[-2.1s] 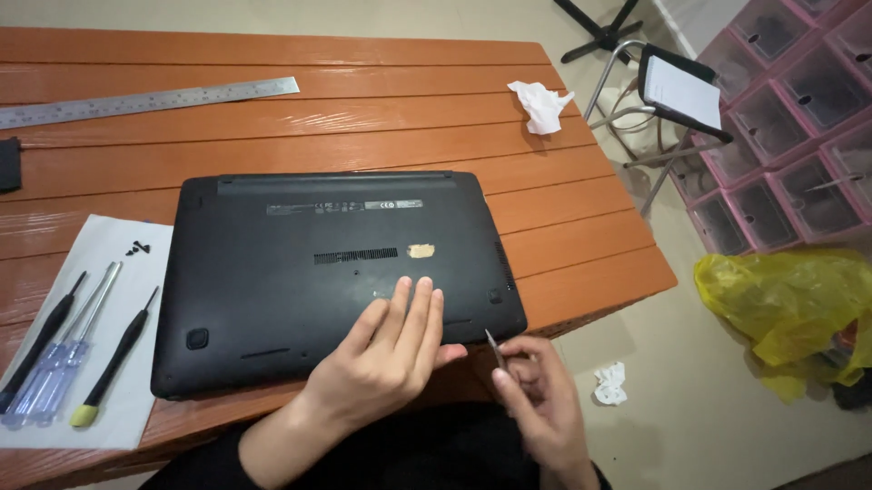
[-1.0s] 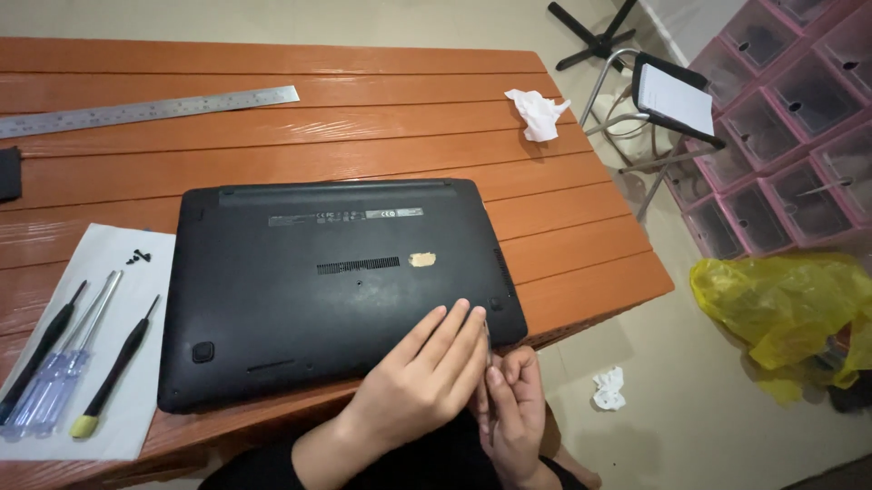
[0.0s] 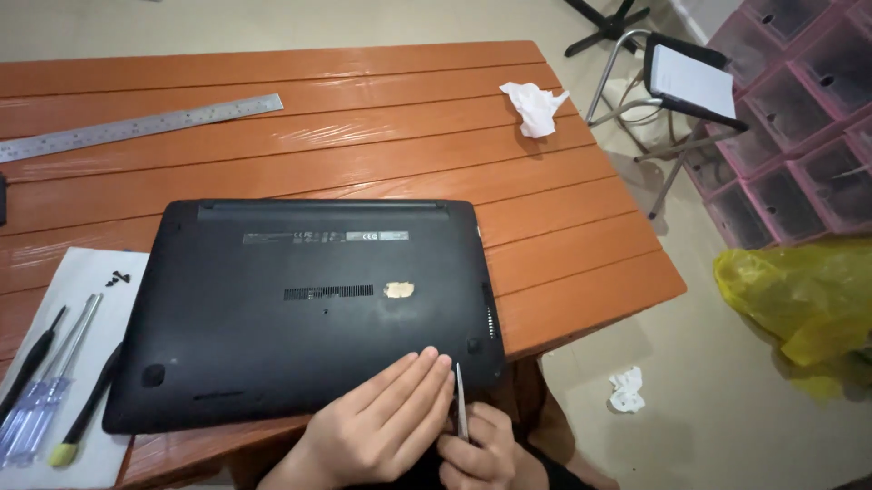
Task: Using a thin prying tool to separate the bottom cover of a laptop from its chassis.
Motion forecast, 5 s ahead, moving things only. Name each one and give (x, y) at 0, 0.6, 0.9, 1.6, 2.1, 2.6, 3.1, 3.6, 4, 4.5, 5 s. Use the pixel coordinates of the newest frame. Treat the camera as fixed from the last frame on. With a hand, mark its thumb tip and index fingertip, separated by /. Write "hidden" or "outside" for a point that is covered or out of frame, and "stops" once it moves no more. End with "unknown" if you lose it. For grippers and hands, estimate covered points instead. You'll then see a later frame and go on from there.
black laptop: (311, 309) (323, 294) (323, 295) (319, 299) stops
thin metal prying tool (tweezers): (462, 411) (480, 408) (492, 414) (490, 404) (490, 403) (486, 392) (497, 394) (506, 400) (518, 402) (551, 394) (542, 351)
left hand: (439, 412)/(448, 381) (451, 383)/(453, 373) (451, 383)/(454, 376) (455, 386)/(453, 376) (455, 385)/(453, 375) (474, 375)/(462, 320) (483, 380)/(462, 301) stops
right hand: (442, 471)/(442, 460) (475, 452)/(471, 449) (480, 457)/(480, 449) (469, 467)/(466, 459) (466, 455)/(469, 465) (465, 474)/(462, 451) (500, 476)/(483, 457) (528, 463)/(502, 453) (557, 460)/(528, 454) (607, 428)/(581, 436) (586, 398)/(554, 393)

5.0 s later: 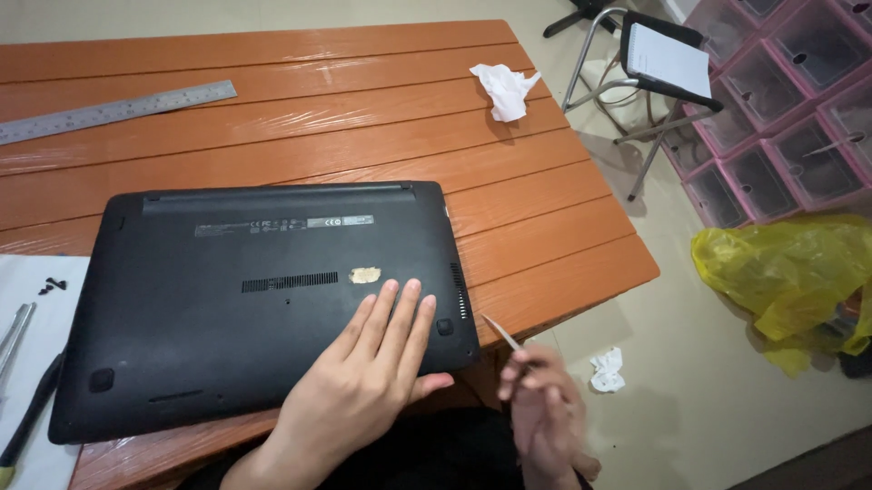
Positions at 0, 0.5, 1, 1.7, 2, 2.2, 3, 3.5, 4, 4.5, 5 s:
thin metal prying tool (tweezers): (514, 344) (539, 356) (523, 387) (509, 375) (497, 364) (489, 352) (490, 345) (504, 365) (514, 381) (476, 393) (499, 400)
left hand: (455, 381)/(430, 300) (455, 381)/(431, 300) (455, 381)/(431, 300) (454, 382)/(430, 300) (455, 381)/(431, 299) (449, 370)/(459, 328) (427, 358)/(459, 332) (458, 379)/(444, 327) (459, 379)/(430, 322) (460, 381)/(433, 323) (465, 391)/(438, 331)
right hand: (558, 391)/(525, 387) (555, 361)/(544, 348) (538, 387)/(517, 363) (525, 383)/(512, 360) (523, 372)/(503, 366) (517, 359)/(498, 351) (504, 356)/(490, 340) (519, 381)/(510, 364) (517, 390)/(511, 376) (489, 400)/(481, 387) (505, 414)/(502, 400)

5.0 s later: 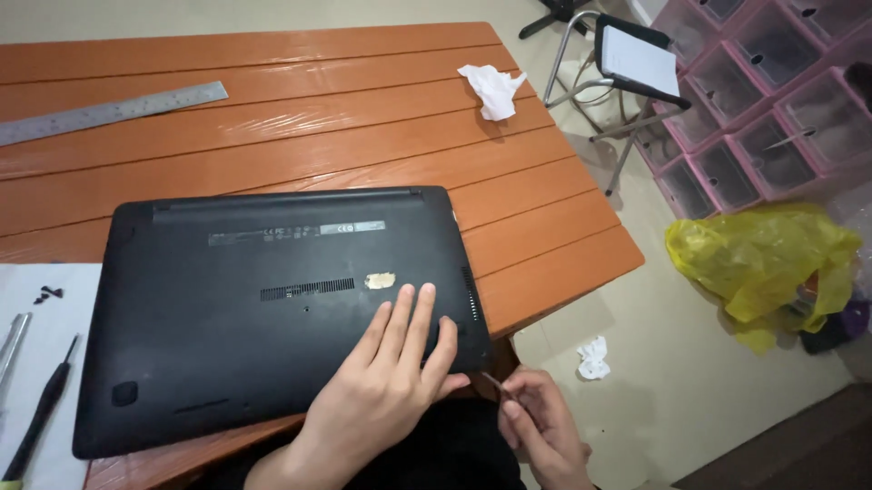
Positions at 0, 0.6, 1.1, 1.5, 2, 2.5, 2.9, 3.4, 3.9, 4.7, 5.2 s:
black laptop: (283, 310) (285, 311) (285, 312) (285, 310) (285, 312) (284, 312) (287, 313) (288, 312) (290, 300) (290, 300) (302, 291)
thin metal prying tool (tweezers): (501, 389) (501, 386) (503, 387) (503, 385) (504, 383) (486, 389) (484, 374) (484, 369) (482, 358) (488, 364) (515, 365)
left hand: (473, 381)/(444, 324) (474, 377)/(443, 321) (472, 379)/(443, 321) (471, 378)/(441, 322) (472, 378)/(442, 321) (470, 381)/(443, 322) (470, 384)/(443, 324) (477, 413)/(446, 329) (160, 454)/(341, 463) (434, 420)/(450, 395) (499, 363)/(482, 299)
right hand: (507, 402)/(504, 389) (506, 400)/(501, 385) (508, 401)/(505, 388) (506, 401)/(504, 386) (510, 400)/(507, 386) (486, 410)/(487, 404) (485, 390)/(472, 402) (492, 392)/(482, 398) (490, 385)/(478, 397) (498, 419)/(497, 384) (554, 376)/(525, 396)

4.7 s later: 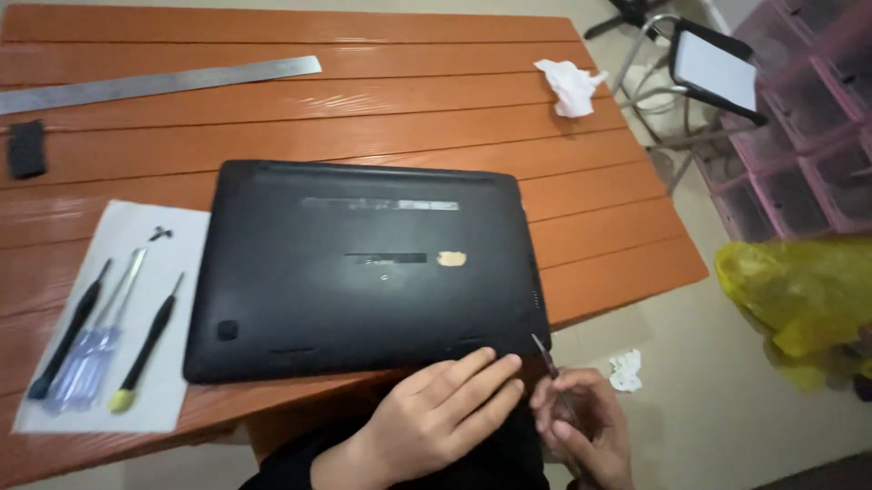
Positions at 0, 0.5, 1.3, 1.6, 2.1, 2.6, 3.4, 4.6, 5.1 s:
thin metal prying tool (tweezers): (550, 366) (578, 371) (566, 390) (549, 407) (543, 416) (556, 410) (548, 409) (539, 406) (540, 401)
left hand: (500, 410)/(517, 389) (567, 367)/(558, 300) (561, 378)/(566, 327) (549, 396)/(558, 348) (558, 402)/(555, 347) (559, 392)/(553, 350) (536, 391)/(550, 352) (538, 386)/(565, 330) (535, 388)/(549, 345)
right hand: (556, 421)/(557, 387) (619, 389)/(584, 404) (605, 415)/(571, 427) (575, 441)/(543, 437) (549, 449)/(530, 428) (568, 423)/(538, 425) (568, 425)/(536, 424) (552, 415)/(541, 389) (557, 411)/(546, 397)

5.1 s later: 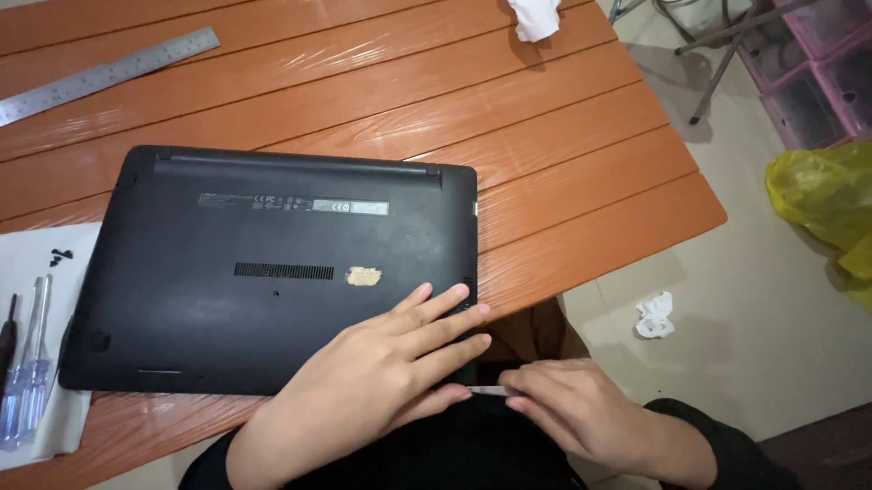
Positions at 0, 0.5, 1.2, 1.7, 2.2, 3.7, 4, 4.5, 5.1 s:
thin metal prying tool (tweezers): (495, 391) (492, 382) (482, 387) (483, 390) (490, 390) (483, 371) (482, 367) (484, 345) (490, 322)
left hand: (471, 389)/(487, 336) (469, 380)/(482, 329) (449, 401)/(425, 302) (451, 401)/(426, 304) (451, 401)/(426, 304) (459, 391)/(429, 301) (457, 389)/(427, 300) (466, 372)/(426, 287) (488, 342)/(476, 277)
right hand: (513, 401)/(502, 385) (510, 392)/(500, 377) (519, 387)/(494, 379) (509, 403)/(488, 378) (511, 399)/(492, 379) (503, 381)/(489, 361) (501, 378)/(489, 354) (503, 356)/(490, 340) (508, 330)/(492, 316)

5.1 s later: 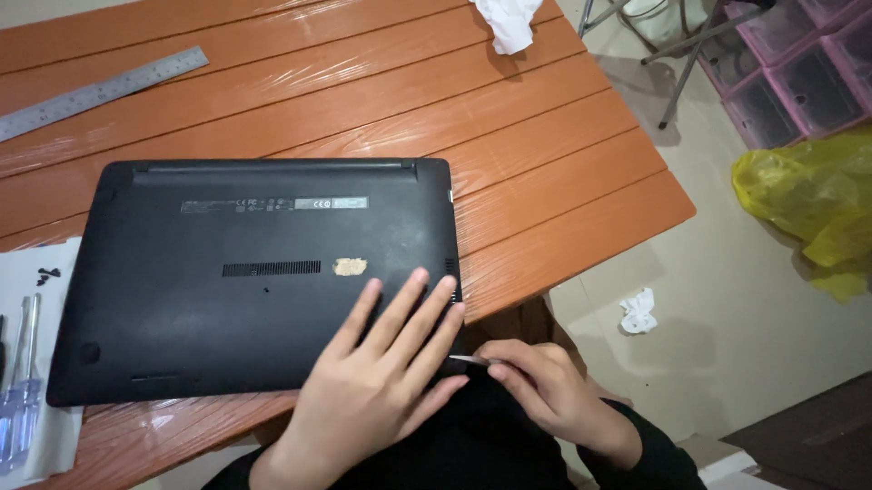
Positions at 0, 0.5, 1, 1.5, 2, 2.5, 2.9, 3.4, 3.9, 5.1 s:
black laptop: (266, 276) (273, 273) (306, 258) (320, 255) (330, 253) (326, 255) (315, 259) (286, 273) (301, 265) (265, 289)
thin metal prying tool (tweezers): (476, 359) (472, 367) (502, 377) (504, 363) (508, 362) (512, 359) (515, 374) (544, 357) (490, 363) (538, 253)
left hand: (466, 376)/(461, 304) (470, 374)/(468, 309) (470, 379)/(465, 297) (468, 381)/(463, 303) (470, 375)/(469, 308) (475, 380)/(466, 315) (470, 379)/(464, 317) (466, 383)/(468, 321) (476, 380)/(473, 316) (476, 379)/(467, 323)
right hand: (493, 370)/(479, 354) (487, 376)/(476, 359) (505, 415)/(486, 379) (543, 361)/(509, 390) (523, 371)/(495, 385) (522, 368)/(492, 380) (520, 394)/(491, 388) (582, 407)/(503, 388) (506, 358)/(503, 358) (560, 225)/(549, 239)

